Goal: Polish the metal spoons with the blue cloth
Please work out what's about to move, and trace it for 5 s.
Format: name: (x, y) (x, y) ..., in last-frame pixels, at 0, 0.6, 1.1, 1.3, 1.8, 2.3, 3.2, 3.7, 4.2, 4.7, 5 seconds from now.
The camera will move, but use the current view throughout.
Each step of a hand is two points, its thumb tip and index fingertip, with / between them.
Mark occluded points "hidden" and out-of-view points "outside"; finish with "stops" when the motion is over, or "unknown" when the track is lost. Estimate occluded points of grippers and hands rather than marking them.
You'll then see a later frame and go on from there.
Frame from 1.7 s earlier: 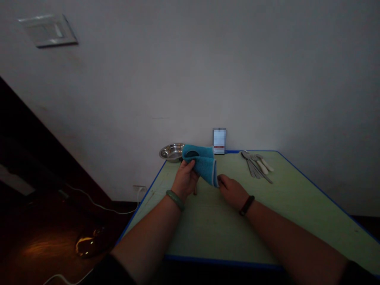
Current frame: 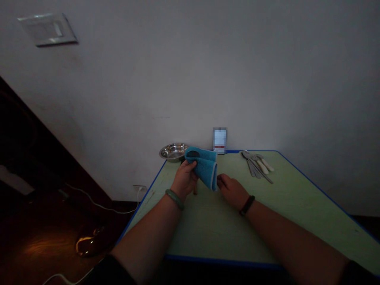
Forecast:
blue cloth: (204, 166) (202, 166) (201, 166) (200, 166) (200, 168) (206, 169) (212, 173) (208, 170) (204, 167) (200, 169) (198, 170)
left hand: (199, 162)/(197, 157) (192, 161)/(195, 158) (193, 158)/(194, 155) (193, 158)/(193, 155) (193, 162)/(193, 157) (197, 169)/(198, 162) (206, 176)/(209, 170) (201, 172)/(204, 164) (194, 167)/(196, 159) (187, 160)/(193, 157) (184, 156)/(193, 154)

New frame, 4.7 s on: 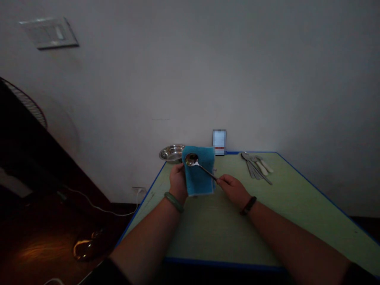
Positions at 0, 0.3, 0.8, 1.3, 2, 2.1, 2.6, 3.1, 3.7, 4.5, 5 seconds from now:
right hand: (218, 180)/(219, 186) (219, 180)/(220, 186) (219, 179)/(220, 184) (218, 180)/(219, 186) (218, 180)/(220, 186) (218, 180)/(219, 187) (220, 178)/(222, 184) (220, 178)/(222, 184) (218, 180)/(218, 186) (225, 176)/(224, 182) (225, 177)/(228, 185)

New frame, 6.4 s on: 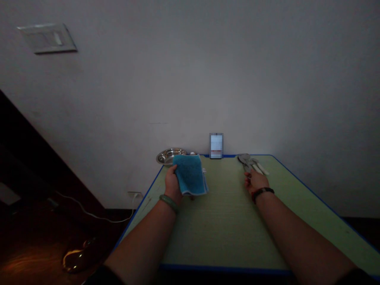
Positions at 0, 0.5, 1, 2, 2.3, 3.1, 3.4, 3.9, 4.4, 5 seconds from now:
blue cloth: (190, 174) (190, 174) (190, 174) (190, 174) (184, 171) (174, 174) (176, 174) (179, 176) (190, 180) (198, 182)
white-handled fork: hidden hidden hidden hidden hidden (190, 166) (190, 166) (200, 164) (211, 162) (208, 172)
left hand: (179, 165)/(186, 162) (179, 164)/(186, 162) (179, 165)/(186, 161) (179, 165)/(185, 162) (170, 163)/(180, 158) (162, 164)/(167, 163) (164, 164)/(171, 161) (169, 165)/(176, 162) (180, 167)/(185, 165) (189, 168)/(196, 168)

